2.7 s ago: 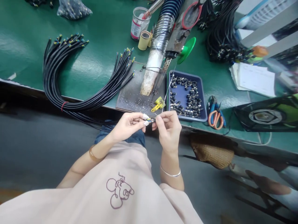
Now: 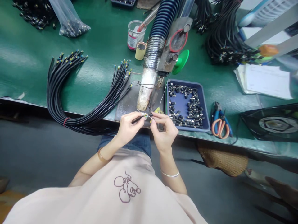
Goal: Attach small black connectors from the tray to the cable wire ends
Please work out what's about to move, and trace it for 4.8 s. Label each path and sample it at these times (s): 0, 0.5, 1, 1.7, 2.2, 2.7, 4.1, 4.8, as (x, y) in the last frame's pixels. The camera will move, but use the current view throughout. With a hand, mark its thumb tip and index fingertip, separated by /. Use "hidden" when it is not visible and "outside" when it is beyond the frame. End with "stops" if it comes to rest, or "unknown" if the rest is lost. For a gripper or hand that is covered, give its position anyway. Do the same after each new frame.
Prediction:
black cable with colored wire ends: (136, 119) (135, 119) (138, 122) (137, 123) (137, 120) (138, 124) (135, 127) (135, 125)
small black connector: (151, 115) (151, 114) (153, 118) (149, 120) (151, 115) (152, 119) (149, 124) (150, 121)
left hand: (145, 118)/(147, 118) (144, 117)/(147, 117) (145, 121)/(147, 121) (144, 122)/(147, 123) (145, 118)/(148, 118) (145, 121)/(149, 121) (149, 127)/(145, 131) (147, 124)/(146, 125)
right hand: (152, 120)/(152, 124) (152, 120)/(151, 125) (153, 123)/(152, 127) (160, 123)/(162, 123) (152, 119)/(151, 123) (154, 123)/(154, 127) (155, 124)/(151, 121) (168, 128)/(169, 122)

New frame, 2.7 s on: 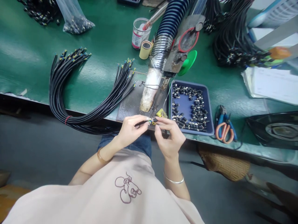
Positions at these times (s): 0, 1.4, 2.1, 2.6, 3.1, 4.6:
left hand: (147, 122)/(151, 123) (151, 128)/(147, 132) (149, 125)/(148, 127) (148, 121)/(147, 124) (149, 119)/(147, 122) (151, 120)/(149, 122)
right hand: (156, 125)/(156, 129) (158, 126)/(154, 123) (171, 130)/(172, 125) (153, 123)/(152, 126) (154, 121)/(152, 125) (155, 121)/(154, 125)

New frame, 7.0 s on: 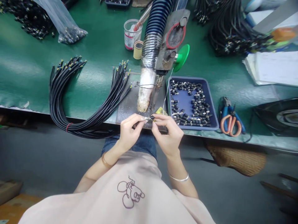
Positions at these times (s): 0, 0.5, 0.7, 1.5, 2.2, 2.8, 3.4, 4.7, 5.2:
black cable with colored wire ends: (137, 124) (137, 123) (137, 123) (141, 129) (137, 129) (139, 127) (138, 123) (138, 122) (138, 121)
small black connector: (152, 117) (152, 116) (152, 116) (153, 124) (151, 128) (152, 124) (151, 119) stops
silver solder wire: (167, 93) (164, 91) (168, 90) (172, 97) (169, 97) (167, 97) (167, 94) (169, 97) (168, 93)
left hand: (146, 119)/(146, 124) (146, 118)/(147, 123) (147, 118)/(147, 122) (148, 126)/(151, 129) (151, 128)/(151, 129) (148, 125)/(149, 127) (151, 123)/(147, 125) (151, 120)/(145, 124) (152, 118)/(145, 123)
right hand: (153, 122)/(153, 126) (153, 120)/(151, 123) (153, 121)/(153, 126) (158, 121)/(159, 129) (152, 128)/(151, 124) (163, 124)/(161, 125) (153, 124)/(152, 128) (183, 120)/(186, 118) (153, 123)/(152, 127)

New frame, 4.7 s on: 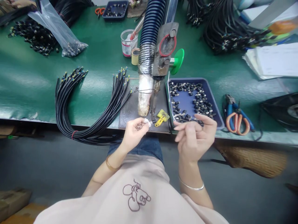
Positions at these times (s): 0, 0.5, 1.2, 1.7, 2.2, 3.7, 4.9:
silver solder wire: (169, 100) (167, 96) (167, 96) (166, 96) (163, 96) stops
left hand: (153, 124)/(148, 128) (154, 122)/(148, 127) (155, 124)/(149, 128) (154, 126)/(150, 130) (150, 123)/(150, 126) (142, 125)/(142, 130) (149, 123)/(150, 126)
right hand: (185, 122)/(188, 120) (155, 126)/(154, 130) (157, 127)/(157, 131) (156, 127)/(156, 132) (154, 123)/(155, 128) (163, 124)/(165, 128) (154, 124)/(153, 127)

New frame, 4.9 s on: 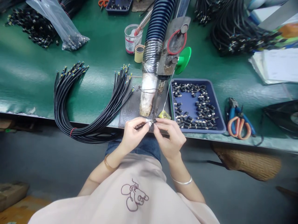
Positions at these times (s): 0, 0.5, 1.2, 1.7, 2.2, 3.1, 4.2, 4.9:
black cable with colored wire ends: (140, 126) (141, 128) (140, 127) (147, 148) hidden hidden hidden hidden
small black connector: (154, 121) (155, 123) (155, 123) (158, 149) hidden hidden hidden hidden
silver solder wire: (167, 96) (168, 97) (168, 97) (179, 109) (179, 104) stops
left hand: (150, 123)/(151, 127) (153, 125)/(150, 128) (152, 124)/(150, 127) (154, 150)/(149, 154) (124, 114)/(122, 109) (113, 119)/(110, 112) (111, 112)/(110, 109) (128, 119)/(123, 117)
right hand: (155, 124)/(154, 128) (156, 127)/(155, 131) (155, 126)/(154, 130) (208, 143)/(202, 143) (190, 164)/(181, 156) (191, 103)/(192, 105) (193, 106)/(198, 108) (197, 104)/(198, 106)

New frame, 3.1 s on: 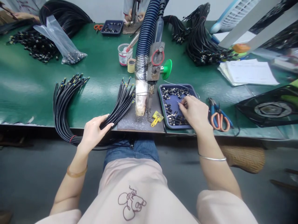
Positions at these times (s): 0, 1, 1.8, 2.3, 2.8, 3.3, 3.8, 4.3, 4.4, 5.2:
black cable with colored wire ends: hidden hidden (118, 119) (140, 136) (141, 132) stops
small black connector: hidden hidden hidden (171, 123) (159, 129) (153, 129) (152, 126) (153, 125) (159, 125) (159, 126)
left hand: (112, 122)/(109, 117) (111, 115)/(109, 113) (127, 119)/(122, 119) (156, 138)/(151, 138) (156, 132)/(149, 132) (155, 135)/(149, 134) (154, 132)/(150, 135) (150, 132)/(147, 136) (151, 132)/(148, 137) (150, 132)/(148, 131)
right hand: (179, 104)/(181, 106) (181, 107)/(185, 108) (184, 105)/(185, 106) (169, 125)/(174, 128) (160, 132)/(160, 134) (154, 132)/(151, 132) (153, 130)/(151, 131) (156, 131)/(153, 129) (162, 131)/(158, 128) (159, 130)/(160, 131)

